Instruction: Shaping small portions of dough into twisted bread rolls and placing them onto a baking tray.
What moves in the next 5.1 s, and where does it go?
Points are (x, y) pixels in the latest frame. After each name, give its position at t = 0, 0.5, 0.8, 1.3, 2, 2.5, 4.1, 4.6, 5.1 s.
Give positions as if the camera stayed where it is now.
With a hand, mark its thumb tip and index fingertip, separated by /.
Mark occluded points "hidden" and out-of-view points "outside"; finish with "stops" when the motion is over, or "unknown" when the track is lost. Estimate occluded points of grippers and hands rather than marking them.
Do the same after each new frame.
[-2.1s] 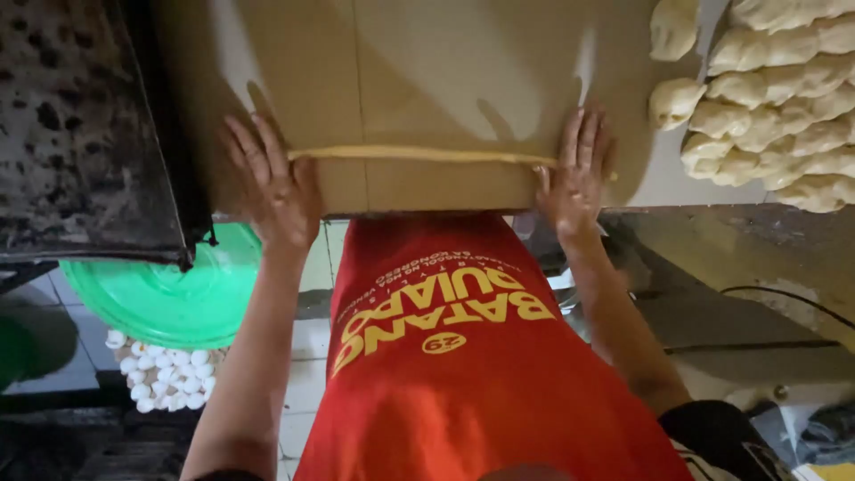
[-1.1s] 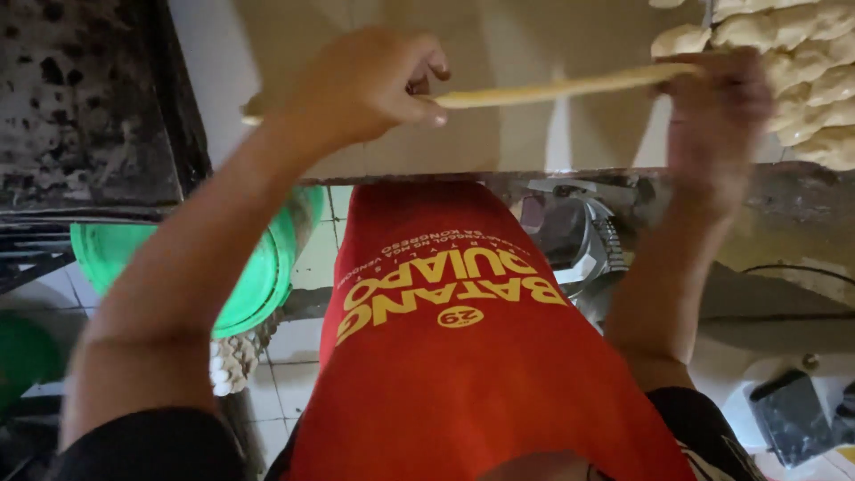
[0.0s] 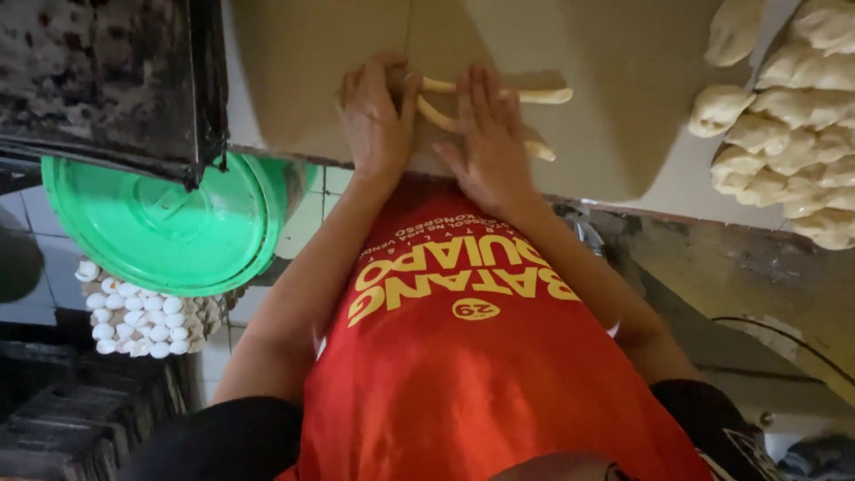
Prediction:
pale dough piece: (448, 102) (488, 41) (500, 20) outside outside outside outside outside outside
left hand: (413, 78)/(402, 66) outside outside outside outside unknown
right hand: (432, 143)/(462, 76) (484, 107)/(500, 32) (491, 43)/outside outside outside outside outside outside (729, 45)/(724, 24)

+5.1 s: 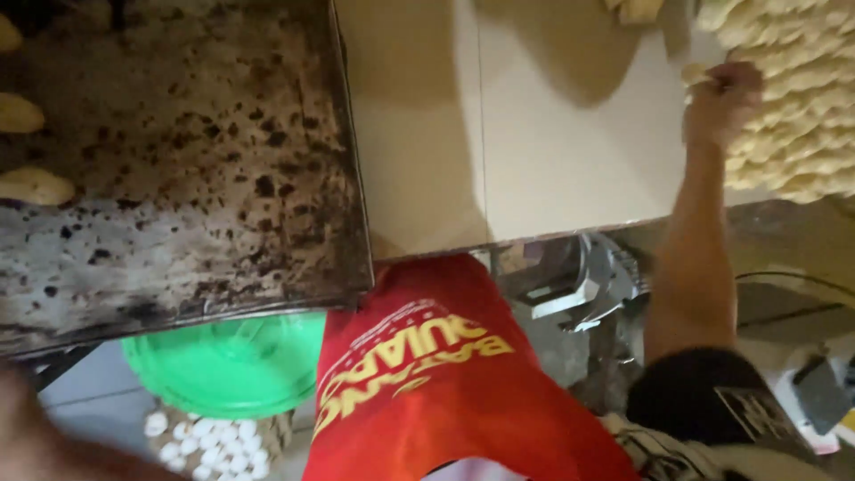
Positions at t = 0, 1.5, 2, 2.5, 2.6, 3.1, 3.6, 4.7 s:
pale dough piece: (699, 76) (516, 111) (517, 152) (518, 145) (534, 176) (524, 128) (536, 121) (509, 163)
right hand: (715, 90)/(709, 79) (511, 132)/(521, 63) (569, 80)/(577, 60) (592, 103)/(597, 94) (585, 163)/(597, 138) (542, 127)/(570, 82) (625, 92)/(649, 73) (565, 157)/(586, 130)

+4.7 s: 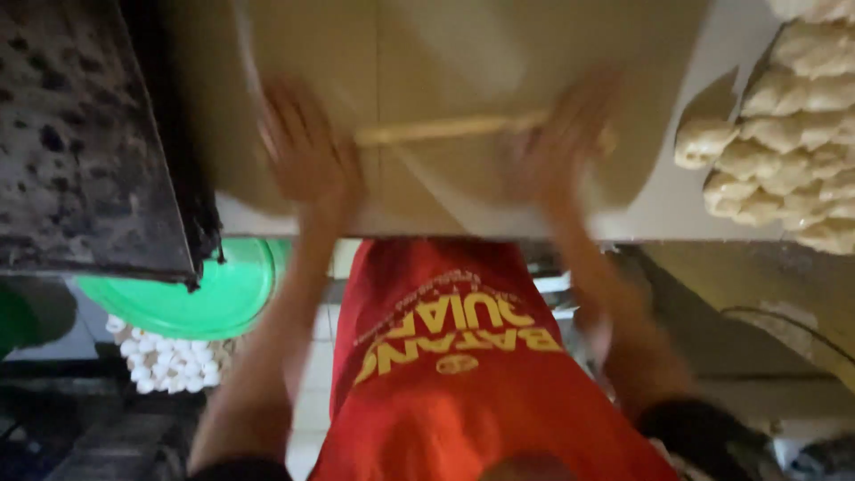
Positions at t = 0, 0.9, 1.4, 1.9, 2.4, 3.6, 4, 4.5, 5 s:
pale dough piece: (441, 130) (457, 95) (468, 133) (463, 149) (464, 164) (490, 189) (511, 289) (396, 181) (406, 128)
left hand: (340, 123)/(299, 71) (410, 117)/(387, 70) (332, 115)/(308, 67) (454, 152)/(455, 106) (353, 145)/(313, 93) (505, 196)/(505, 184) (523, 317)/(521, 293) (360, 175)/(341, 173) (371, 59)/(354, 64)
right hand: (539, 127)/(573, 97) (490, 131)/(553, 82) (583, 137)/(632, 99) (478, 154)/(522, 99) (547, 201)/(620, 147) (653, 207)/(668, 202) (800, 266)/(828, 270) (534, 159)/(539, 158) (402, 90)/(434, 19)

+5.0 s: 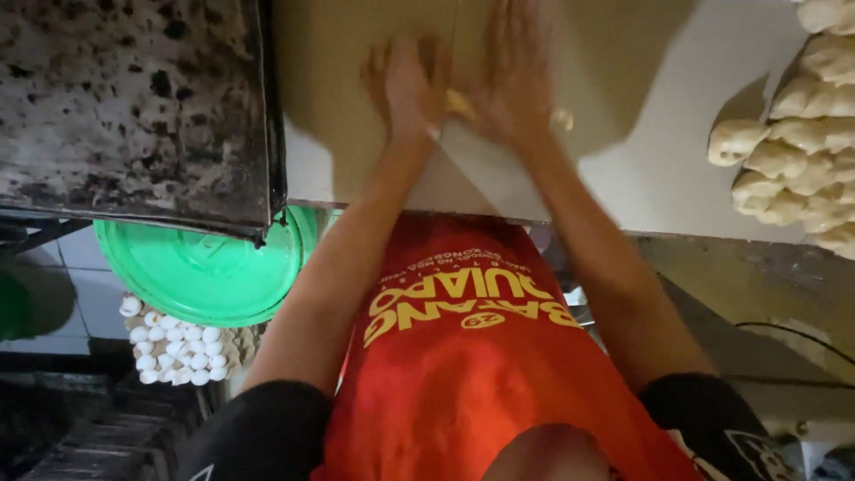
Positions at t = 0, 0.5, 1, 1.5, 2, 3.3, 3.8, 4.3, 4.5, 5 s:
pale dough piece: (465, 106) (496, 54) (533, 14) (546, 29) (536, 15) outside outside stops
pale dough piece: (736, 140) (736, 140) (736, 140) (736, 140) (736, 140) hidden hidden (757, 137) (592, 127) (566, 64)
left hand: (441, 41)/(422, 46) outside outside (588, 45)/(584, 35) (577, 15)/(567, 22) unknown
right hand: (467, 69)/(500, 10) (488, 84)/(536, 23) (549, 37)/outside (631, 52)/(642, 51) (581, 61)/(578, 33) outside/(6, 55) (205, 40)/(178, 12) (765, 142)/(777, 127) (614, 157)/(611, 146) (521, 26)/outside

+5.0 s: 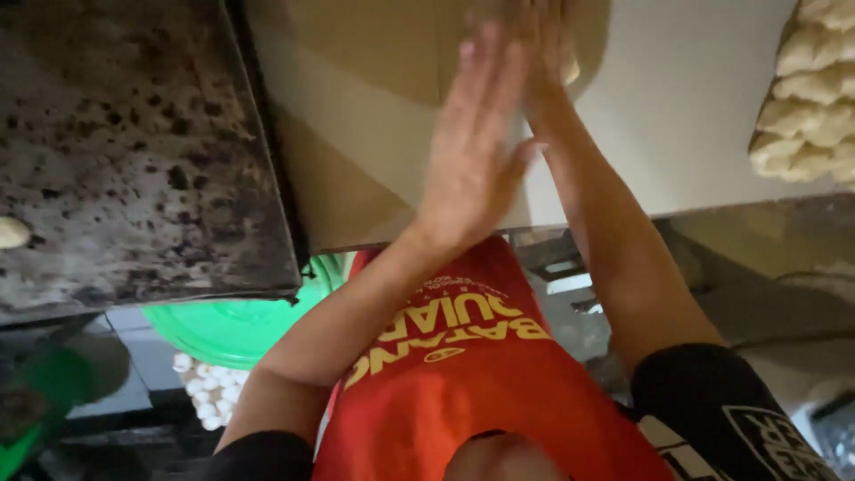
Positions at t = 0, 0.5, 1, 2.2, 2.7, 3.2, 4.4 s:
pale dough piece: (554, 67) (521, 57) (506, 60) (509, 185) (534, 80) (526, 96) (510, 85)
left hand: (544, 131)/(517, 55) (511, 11)/outside (456, 79)/(442, 51) (446, 194)/(427, 162) (478, 62)/(454, 40) (413, 100)/(396, 82) (374, 93)/(359, 80)
right hand: (504, 46)/(523, 4) (484, 87)/(494, 15) (524, 71)/(561, 10) (557, 234)/(585, 188) (645, 30)/(665, 6) unknown

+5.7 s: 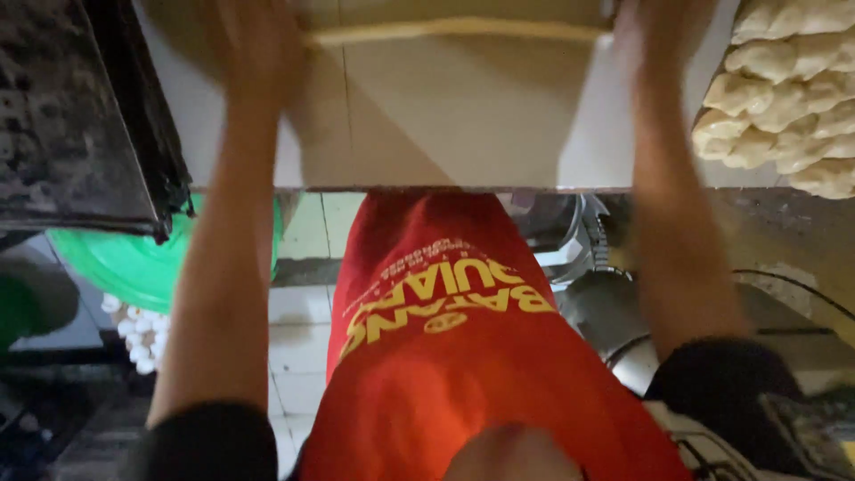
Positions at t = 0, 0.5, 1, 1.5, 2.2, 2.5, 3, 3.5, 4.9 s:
pale dough piece: (454, 27) (451, 123) (461, 65) (464, 76) (478, 117) (518, 135) (476, 166) (424, 137) outside
left hand: (302, 53)/(281, 9) (461, 157)/(465, 110) (343, 36)/outside (292, 66)/(233, 5) (425, 137)/(370, 67) (518, 146)/(515, 129) (475, 186)/(460, 172) (384, 121)/(368, 112) outside

